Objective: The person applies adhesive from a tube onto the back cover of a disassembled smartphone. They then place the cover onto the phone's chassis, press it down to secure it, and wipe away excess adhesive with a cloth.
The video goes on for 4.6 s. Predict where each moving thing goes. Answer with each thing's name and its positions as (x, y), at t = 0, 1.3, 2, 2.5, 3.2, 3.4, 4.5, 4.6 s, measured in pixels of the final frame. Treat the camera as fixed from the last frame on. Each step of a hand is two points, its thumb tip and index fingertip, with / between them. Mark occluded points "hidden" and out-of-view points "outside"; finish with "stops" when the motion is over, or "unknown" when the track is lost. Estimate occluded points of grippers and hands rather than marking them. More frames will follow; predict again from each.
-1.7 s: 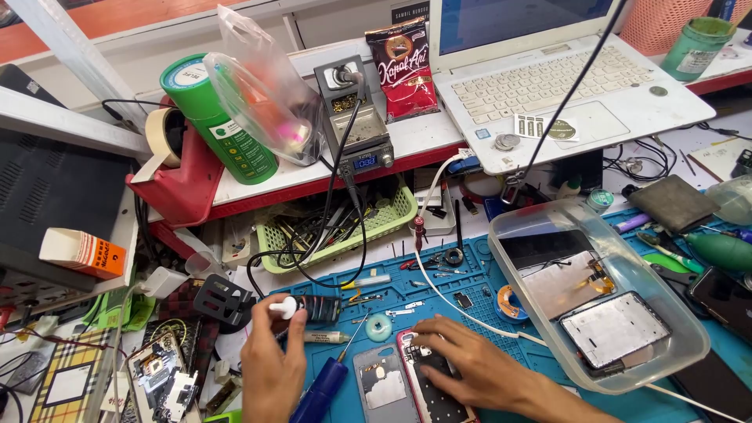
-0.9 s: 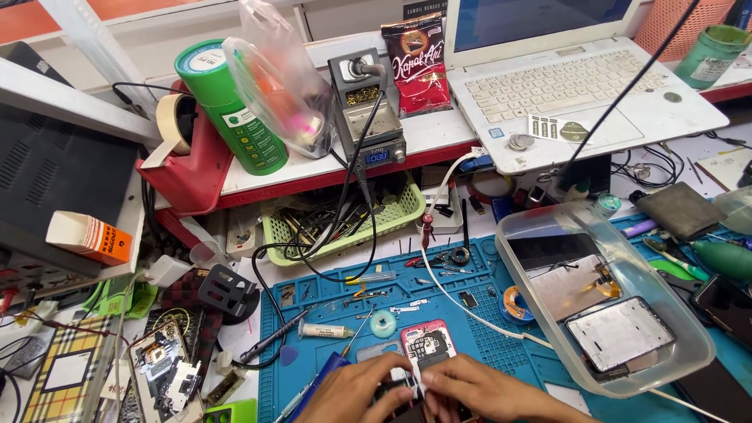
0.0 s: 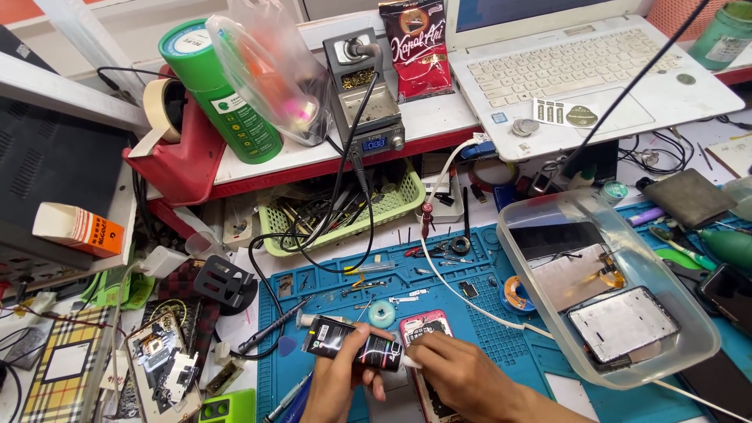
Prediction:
black adhesive tube: (353, 344) (340, 332) (348, 339) (354, 338) (350, 350) stops
small white tube cap: (411, 363) hidden (442, 304) stops
left hand: (367, 324)/(393, 339) (348, 314)/(364, 319) (360, 320)/(379, 330) (346, 312)/(371, 326) (384, 346)/(386, 337) stops
right hand: (418, 360)/(411, 359) (431, 334)/(428, 322) (406, 359)/(405, 346) (416, 355)/(414, 351) (415, 358)/(415, 358) (417, 356)/(418, 358) (409, 366)/(406, 346) (409, 361)/(409, 351)

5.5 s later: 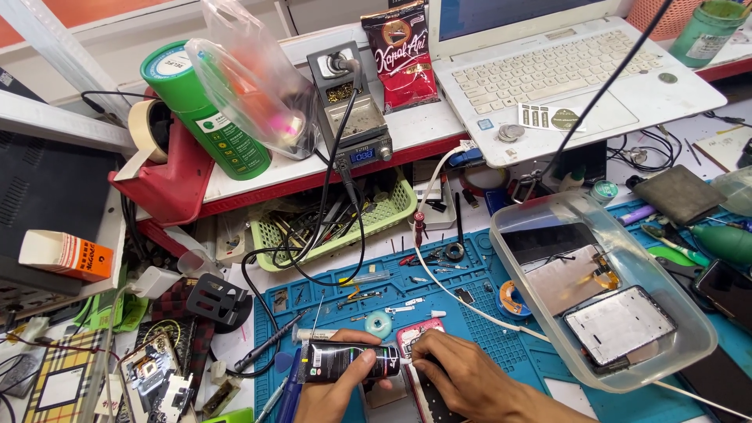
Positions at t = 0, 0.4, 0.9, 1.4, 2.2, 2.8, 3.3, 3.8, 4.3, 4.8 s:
black adhesive tube: (350, 362) (352, 361) (338, 354) (349, 359) (328, 353) (348, 360) (350, 361) (329, 354) (327, 349) (344, 355)
left hand: (371, 349)/(377, 344) (371, 346)/(378, 342) (356, 340)/(364, 335) (369, 346)/(376, 342) (345, 339)/(351, 332) (367, 346)/(374, 342) (370, 346)/(377, 342) (345, 339)/(354, 334) (344, 335)/(351, 329) (366, 342)/(371, 341)
right hand: (416, 361)/(419, 363) (418, 359)/(420, 358) (435, 339)/(438, 346) (412, 370)/(405, 354) (438, 339)/(439, 350) (409, 369)/(408, 355) (416, 360)/(418, 358) (438, 337)/(439, 346) outside/(389, 397) outside/(391, 420)

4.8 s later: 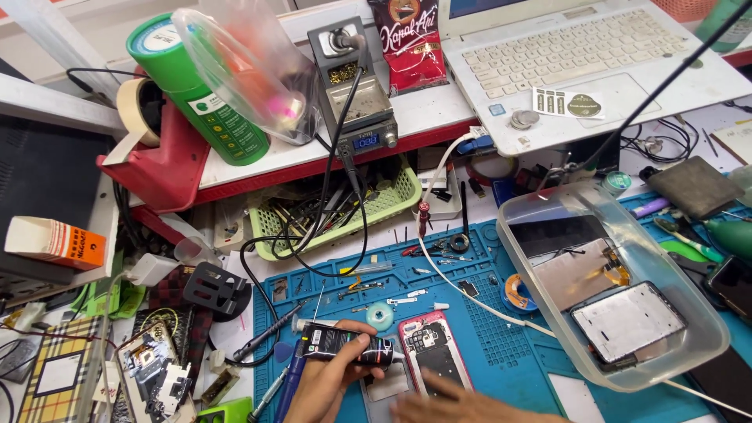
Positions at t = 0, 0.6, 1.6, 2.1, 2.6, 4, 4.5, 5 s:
black adhesive tube: (347, 347) (337, 347) (314, 340) (311, 339) (315, 339) (314, 339) (305, 332) (279, 343)
gray phone back cover: (387, 385) (387, 385) (387, 385) (386, 394) (385, 391) (384, 386) (370, 386) (372, 388)
small teal solder wick spool: (380, 315) (380, 315) (382, 318) (383, 321) (390, 322) (337, 224) stops
left hand: (369, 334)/(374, 334) (357, 330)/(364, 327) (331, 325)/(336, 319) (328, 326)/(334, 317) (332, 326)/(339, 319) (329, 326)/(336, 318) (329, 325)/(326, 311) (291, 328)/(293, 321)
right hand: outside/(393, 412) outside/(403, 397) (378, 341)/(373, 300) (383, 339)/(380, 315) (399, 342)/(385, 315) outside/(364, 418) outside/(396, 417) (359, 355)/(357, 318)

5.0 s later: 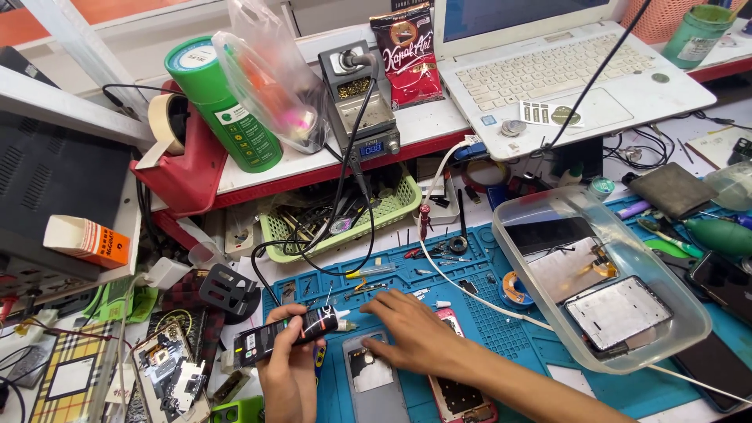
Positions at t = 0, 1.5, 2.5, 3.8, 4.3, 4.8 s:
black adhesive tube: (288, 335) (298, 341) (306, 340) (305, 340) (305, 332) (325, 329)
gray phone back cover: (375, 380) (375, 380) (375, 380) (376, 382) (418, 355) (435, 351)
flux syringe: (341, 325) (372, 307) (381, 207) hidden hidden hidden
left hand: (299, 320)/(301, 315) (289, 325)/(302, 319) (298, 322)/(313, 320) (297, 322)/(311, 320) (293, 318)/(313, 314) (329, 326)/(349, 313)
right hand: (363, 347)/(361, 314) (381, 301)/(375, 288) (381, 217)/(377, 205) (382, 374)/(385, 335) (406, 295)/(396, 304) (424, 296)/(402, 307)

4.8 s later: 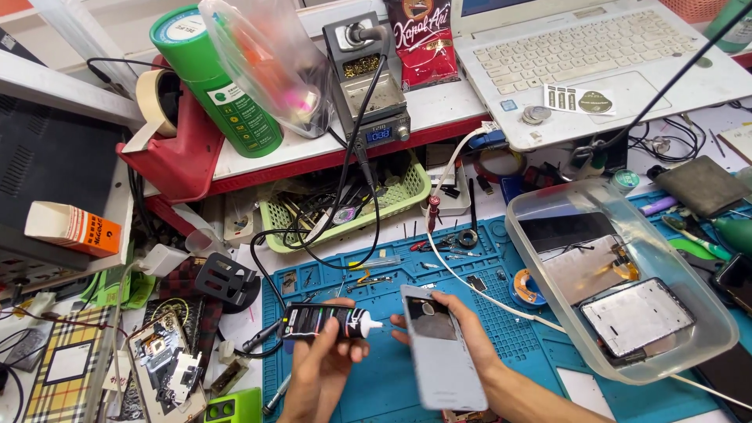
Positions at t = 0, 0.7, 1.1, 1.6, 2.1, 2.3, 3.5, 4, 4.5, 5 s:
black adhesive tube: (327, 322) (333, 337) (331, 347) (338, 351) stops
gray phone back cover: (443, 349) (443, 356) (444, 362) stops
left hand: (332, 319)/(353, 305) (360, 328)/(361, 322) (360, 331)/(364, 325) (366, 341)/(371, 331) (368, 337)/(373, 331) (366, 337)/(373, 332) (365, 335)/(372, 326) stops
right hand: (432, 290)/(408, 300) (439, 288)/(388, 314) (448, 292)/(393, 321) (446, 299)/(392, 324) (444, 301)/(392, 324) (443, 302)/(393, 325) (443, 301)/(393, 325) (444, 302)/(392, 326) stops

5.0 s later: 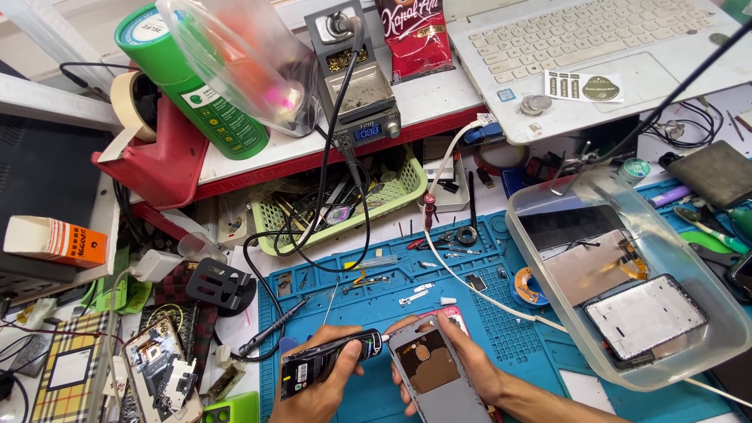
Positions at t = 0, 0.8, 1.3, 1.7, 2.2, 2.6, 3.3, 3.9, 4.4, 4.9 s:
black adhesive tube: (331, 358) (334, 359) (335, 359) (333, 357) (337, 358) (339, 358) (340, 360) (344, 362) (346, 364) (349, 367)
gray phone back cover: (437, 378) (438, 381) (439, 381) (438, 379) (439, 380) (439, 383) (438, 387) (435, 390) (436, 393) (436, 396)
left hand: (357, 342)/(364, 333) (359, 344)/(367, 333) (361, 344)/(368, 332) (359, 341)/(367, 334) (361, 342)/(368, 332) (363, 344)/(369, 331) (366, 345)/(371, 333) (368, 348)/(374, 334) (372, 350)/(377, 334) (375, 351)/(378, 335)
right hand: (439, 309)/(386, 337) (435, 311)/(383, 351) (433, 311)/(384, 359) (436, 308)/(384, 351) (435, 309)/(385, 360) (431, 311)/(387, 370) (428, 312)/(389, 379) (427, 315)/(387, 382) (425, 318)/(390, 393) (424, 320)/(396, 402)

